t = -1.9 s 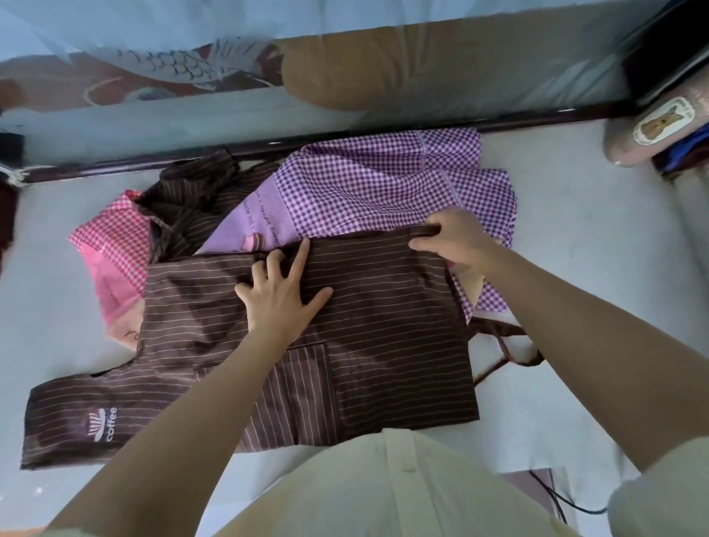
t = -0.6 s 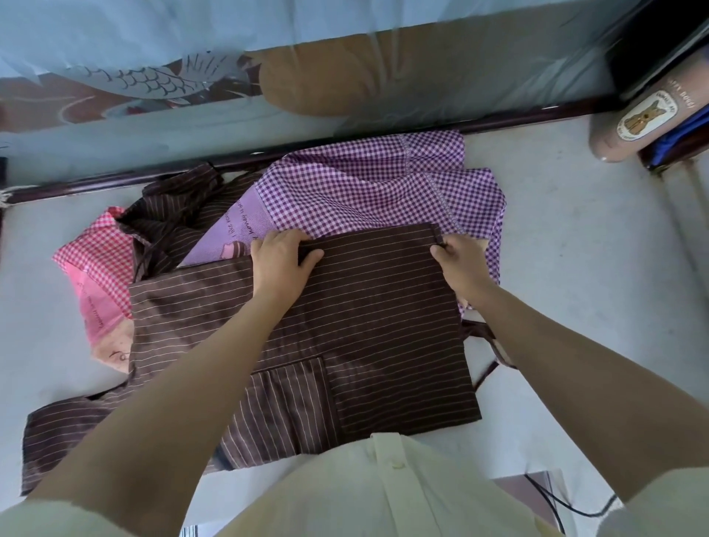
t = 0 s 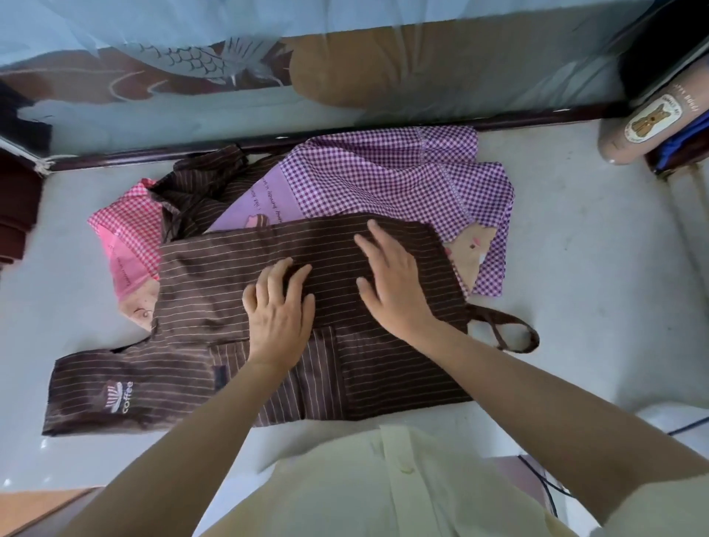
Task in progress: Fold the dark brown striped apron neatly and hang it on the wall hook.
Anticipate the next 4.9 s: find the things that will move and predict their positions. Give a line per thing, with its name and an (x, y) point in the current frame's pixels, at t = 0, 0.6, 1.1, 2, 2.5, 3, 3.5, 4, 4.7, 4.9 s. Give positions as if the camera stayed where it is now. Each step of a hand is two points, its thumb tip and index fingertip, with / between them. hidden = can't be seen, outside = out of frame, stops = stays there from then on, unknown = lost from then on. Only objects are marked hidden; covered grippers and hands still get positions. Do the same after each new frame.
dark brown striped apron with coffee logo: (316, 321) (289, 324) (257, 338) (270, 323) (250, 337) (297, 335) (337, 337) (358, 328) (365, 328) (361, 334)
left hand: (307, 293)/(301, 268) (290, 305)/(287, 272) (208, 358)/(196, 323) (115, 423)/(113, 432) (79, 385)/(99, 365) (328, 376)/(338, 342) (307, 363)/(293, 326) (299, 359)/(260, 347) (301, 398)/(268, 379) (306, 406)/(286, 386)
right hand: (360, 276)/(360, 235) (309, 317)/(307, 275) (264, 325)/(270, 281) (223, 348)/(220, 307) (208, 345)/(217, 309) (403, 309)/(344, 322) (444, 327)/(437, 334) (462, 345)/(464, 344) (475, 365)/(483, 358) (435, 370)/(450, 340)

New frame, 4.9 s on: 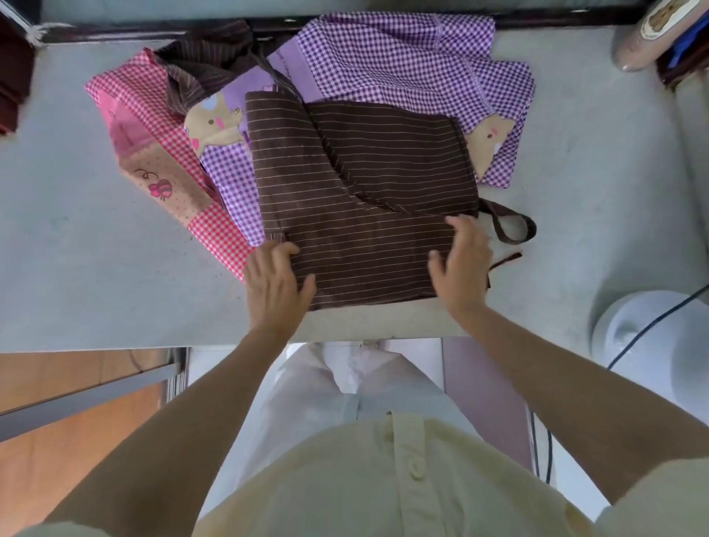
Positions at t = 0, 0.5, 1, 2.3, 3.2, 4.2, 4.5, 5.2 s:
dark brown striped apron with coffee logo: (366, 205) (366, 204) (366, 203) (353, 204) (353, 202) (366, 202) (364, 202) (368, 167)
left hand: (309, 272)/(290, 248) (350, 279)/(336, 242) (355, 287)/(339, 245) (265, 123)/(257, 116) (298, 182)/(302, 150) (278, 278)/(313, 230) (289, 265)/(319, 230) (279, 171)/(286, 173)
right hand: (435, 248)/(451, 218) (409, 263)/(423, 232) (430, 262)/(446, 236) (308, 134)/(322, 137) (368, 201)/(377, 167) (345, 238)/(332, 213) (343, 238)/(332, 217) (470, 166)/(455, 188)

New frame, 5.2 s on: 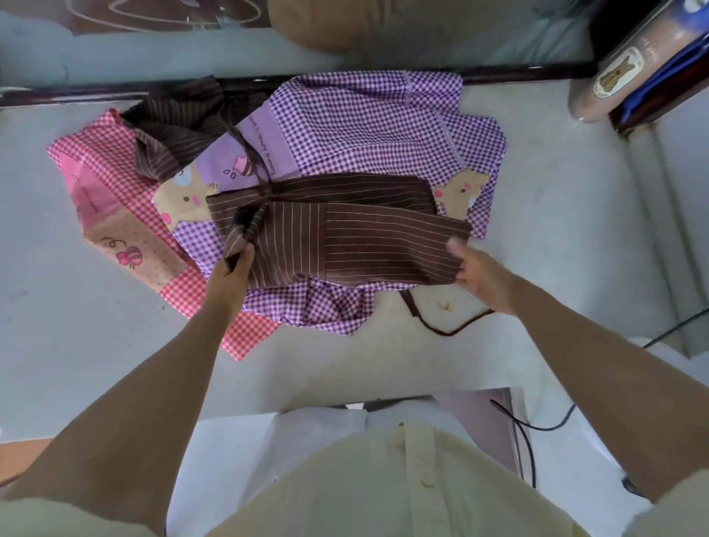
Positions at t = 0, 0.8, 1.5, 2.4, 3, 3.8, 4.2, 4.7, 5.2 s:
dark brown striped apron with coffee logo: (343, 235) (344, 251) (348, 250) (346, 245) (346, 253) (324, 304) (282, 356) (202, 407) (112, 315)
left hand: (253, 243)/(260, 241) (240, 248)/(230, 252) (247, 215)/(241, 223) (242, 206)/(231, 217) (247, 200)/(235, 212) (290, 301)/(294, 301) (255, 375)/(261, 363) (147, 387)/(158, 372) (87, 381)/(98, 390)
right hand: (444, 236)/(431, 247) (432, 238)/(439, 237) (426, 227)/(446, 236) (397, 210)/(408, 213) (337, 215)/(340, 215) (346, 271)/(333, 272) (317, 347)/(307, 345) (255, 374)/(251, 374) (185, 349)/(203, 351)

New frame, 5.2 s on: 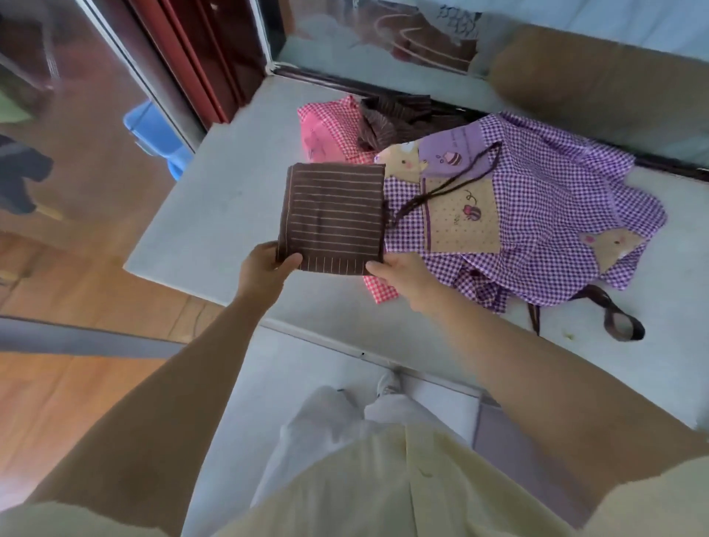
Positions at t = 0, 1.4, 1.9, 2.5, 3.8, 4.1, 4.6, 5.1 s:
dark brown striped apron with coffee logo: (335, 218) (332, 282) (334, 274) (338, 259) (389, 312) (427, 368) (423, 428) (417, 418)
left hand: (302, 255)/(297, 268) (302, 329)/(321, 291) (306, 285)/(311, 280) (316, 246)/(304, 224) (411, 284)/(410, 273) (448, 345)/(454, 332) (462, 418)/(448, 382) (457, 410)/(440, 372)
right hand: (366, 267)/(370, 277) (368, 307)/(379, 296) (345, 314)/(352, 292) (366, 254)/(369, 272) (408, 296)/(419, 278) (501, 332)/(486, 321) (552, 406)/(547, 398) (488, 399)/(483, 391)

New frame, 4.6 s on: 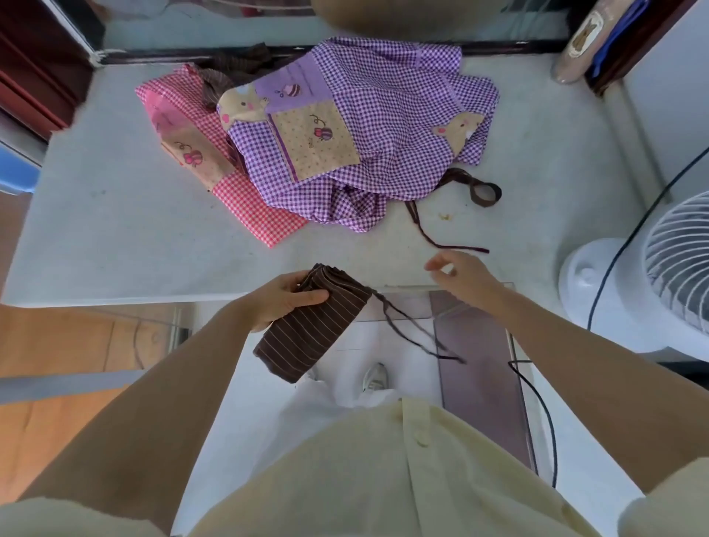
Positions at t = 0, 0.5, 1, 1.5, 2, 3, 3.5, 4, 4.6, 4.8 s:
dark brown striped apron with coffee logo: (314, 322) (310, 318) (330, 288) (368, 275) (384, 306) (342, 276) (354, 249) (360, 249) (334, 248) (328, 248)
left hand: (331, 295)/(335, 281) (323, 289)/(325, 276) (331, 249)/(325, 246) (336, 259)/(349, 267) (358, 301)/(367, 278) (338, 256)/(314, 272) (345, 242)/(333, 261) (324, 252)/(331, 250) (313, 237)/(315, 221) (301, 235)/(305, 221)
right hand: (431, 271)/(428, 267) (368, 281)/(366, 277) (337, 262)/(341, 258) (367, 241)/(353, 260) (354, 272)/(355, 277) (345, 246)/(359, 251) (358, 244)/(357, 262) (370, 264)/(364, 252) (333, 246)/(343, 242) (330, 252)/(335, 234)

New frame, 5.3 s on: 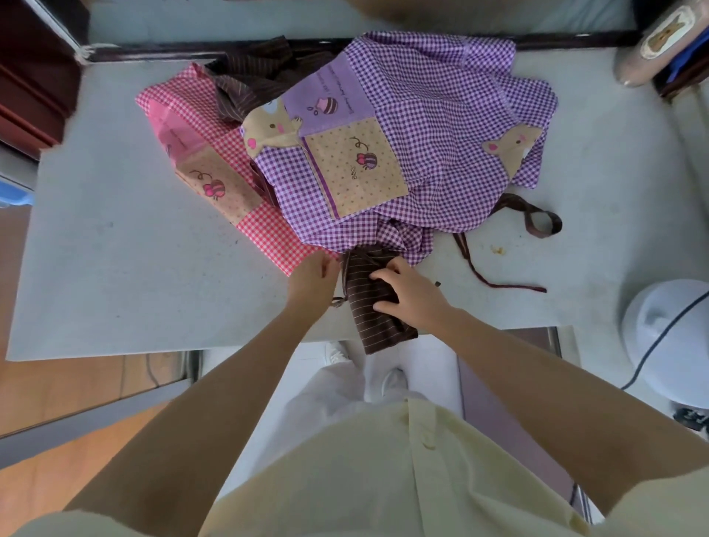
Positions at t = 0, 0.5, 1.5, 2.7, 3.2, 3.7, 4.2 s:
left hand: (334, 258)/(335, 271) (334, 308)/(328, 296) (379, 281)/(381, 294) (368, 292)/(358, 269) (375, 281)/(369, 292) (364, 282)/(359, 281) (368, 296)/(354, 293)
right hand: (373, 301)/(372, 271) (372, 301)/(372, 272) (394, 305)/(384, 271) (374, 282)/(371, 277) stops

